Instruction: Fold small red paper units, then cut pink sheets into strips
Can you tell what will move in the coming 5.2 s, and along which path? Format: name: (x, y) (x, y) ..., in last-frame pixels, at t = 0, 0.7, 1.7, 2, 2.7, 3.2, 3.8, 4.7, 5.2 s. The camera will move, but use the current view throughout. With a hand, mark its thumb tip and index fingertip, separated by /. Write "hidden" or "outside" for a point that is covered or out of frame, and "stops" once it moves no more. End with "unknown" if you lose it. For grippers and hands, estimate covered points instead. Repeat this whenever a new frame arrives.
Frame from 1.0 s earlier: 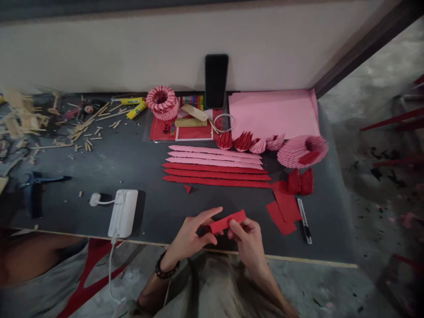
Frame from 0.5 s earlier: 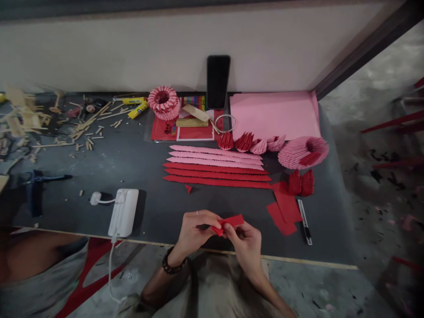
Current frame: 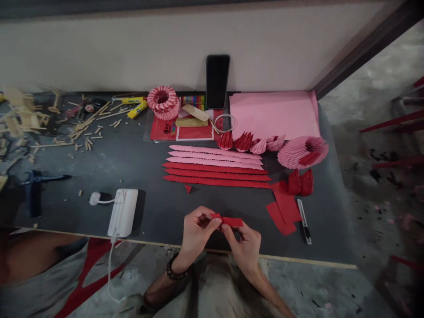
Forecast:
red paper strip folded into a unit: (227, 222) (226, 216) (227, 219) (227, 218) (225, 222) (222, 224) (219, 218) stops
left hand: (221, 217)/(215, 218) (224, 217)/(221, 218) (229, 225)/(222, 233) (226, 222)/(224, 228) (224, 225)/(231, 226) (223, 223)/(224, 221) (223, 218)/(224, 220) stops
right hand: (224, 225)/(221, 224) (224, 221)/(222, 224) (230, 221)/(232, 222) (227, 221)/(230, 214) (229, 221)/(230, 224) (226, 227)/(225, 211) (225, 223)/(224, 226) (231, 231)/(222, 224) (228, 221)/(227, 223)

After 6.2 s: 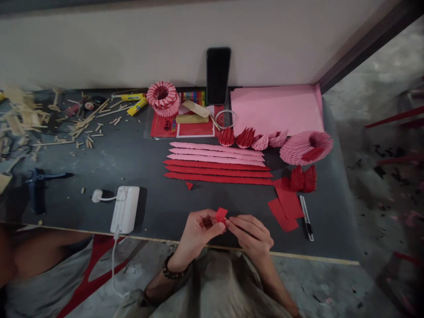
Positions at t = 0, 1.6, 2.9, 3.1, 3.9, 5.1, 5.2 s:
red paper strip folded into a unit: (222, 216) (225, 219) (226, 215) (227, 214) (228, 220) (231, 216) (231, 215)
left hand: (226, 221)/(224, 224) (227, 218)/(228, 220) (226, 216)/(226, 215) (226, 216)/(227, 215) (227, 216)/(229, 217) (188, 186)/(191, 186) (190, 188)/(192, 189)
right hand: (232, 225)/(228, 224) (233, 227)/(227, 226) (229, 217)/(228, 216) (230, 215)/(228, 214) (236, 221)/(229, 218) (233, 217)/(229, 216) (233, 216)/(229, 214)

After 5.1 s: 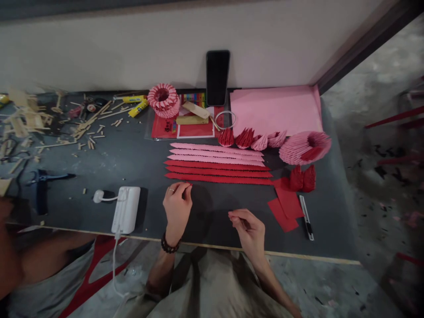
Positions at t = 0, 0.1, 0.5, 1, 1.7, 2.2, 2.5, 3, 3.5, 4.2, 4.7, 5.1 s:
small red triangular paper unit: (189, 186) (193, 189) (214, 215) (220, 218) (223, 221) stops
left hand: (189, 186)/(191, 186) (191, 188)/(192, 189) (216, 208)/(212, 218) (227, 223)/(226, 216) (226, 220)/(226, 218) (226, 221)/(225, 216) (226, 218)/(230, 218) (225, 216)/(227, 221) (224, 217)/(227, 220) (221, 217)/(228, 218) (223, 222)/(231, 215) (219, 226)/(227, 214)
right hand: (233, 216)/(229, 216) (233, 216)/(229, 214) (228, 219)/(224, 215) (229, 221)/(227, 220) (232, 224)/(235, 211) (232, 223)/(235, 212) (239, 221)/(242, 210) (233, 225)/(232, 221) (233, 226)/(234, 220) (233, 226)/(235, 214) (228, 221)/(230, 222) (230, 220)/(226, 219)

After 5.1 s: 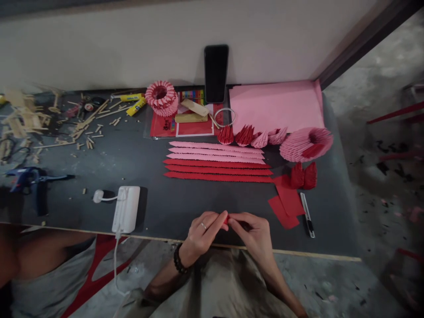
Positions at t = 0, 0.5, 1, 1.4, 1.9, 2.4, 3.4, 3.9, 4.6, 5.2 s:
red paper strip folded into a unit: (227, 219) (227, 214) (208, 198) stops
small red triangular paper unit: (225, 219) (225, 214) (206, 198) stops
red paper rectangle: (291, 201) (291, 201) (288, 197) (269, 198) (232, 223) (230, 218) (229, 215) (227, 210) (227, 218) (222, 217)
left hand: (219, 224)/(226, 213) (221, 215)/(227, 208) (202, 204)/(207, 191) (212, 211)/(218, 197) (228, 227)/(227, 226) (221, 218)/(220, 211) (218, 212)/(220, 210) (214, 212)/(215, 215) (215, 213)/(215, 215) (217, 217)/(218, 221)
right hand: (229, 219)/(226, 217) (230, 215)/(227, 211) (284, 210)/(290, 200) (276, 217)/(278, 204) (247, 228)/(242, 226) (242, 219)/(249, 211) (242, 213)/(244, 208) (241, 213)/(248, 201) (224, 216)/(226, 217) (219, 217)/(220, 219)

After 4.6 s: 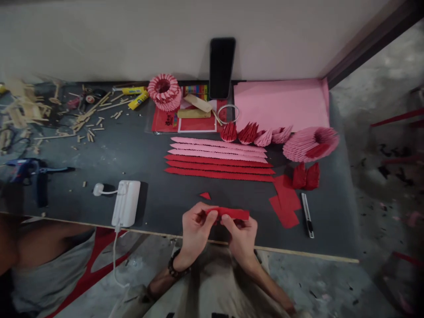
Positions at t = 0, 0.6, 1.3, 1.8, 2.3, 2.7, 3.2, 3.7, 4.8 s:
red paper rectangle: (229, 215) (225, 214) (225, 210) (224, 209) (221, 211) (226, 216) (225, 210) (225, 210) (227, 215)
left hand: (216, 210)/(216, 212) (218, 214)/(218, 218) (219, 206)/(215, 210) (218, 205)/(209, 195) (219, 209)/(215, 215) (225, 213)/(221, 220) (226, 216)/(223, 221) (221, 213)/(221, 215) (226, 214)/(225, 216)
right hand: (225, 213)/(227, 214) (220, 214)/(221, 216) (222, 214)/(221, 220) (220, 213)/(221, 219) (230, 216)/(234, 201) (235, 215)/(227, 216) (228, 212)/(227, 213) (226, 211)/(226, 209) (233, 224)/(234, 204)

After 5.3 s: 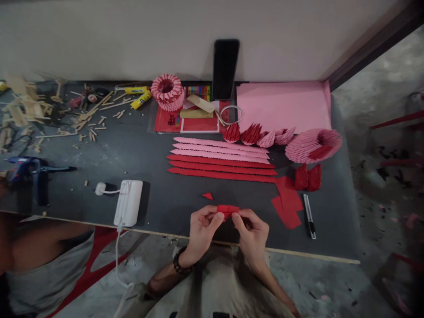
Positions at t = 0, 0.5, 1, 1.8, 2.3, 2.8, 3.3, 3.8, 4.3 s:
red paper rectangle: (228, 210) (224, 212) (221, 214) (220, 215) (223, 211) (221, 211) (219, 213) (226, 218) (226, 216)
left hand: (225, 212)/(226, 215) (225, 211)/(225, 211) (224, 210)/(224, 211) (225, 212)/(226, 215) (227, 214)/(227, 213) (225, 215)/(223, 219) (227, 223)/(222, 222) (223, 214)/(225, 216) (226, 214)/(227, 213)
right hand: (233, 214)/(233, 219) (228, 216)/(230, 222) (232, 219)/(228, 218) (229, 216)/(228, 218) (233, 215)/(232, 214) (230, 216)/(229, 217) (231, 228)/(224, 227) (222, 220)/(223, 225) (234, 220)/(229, 218)

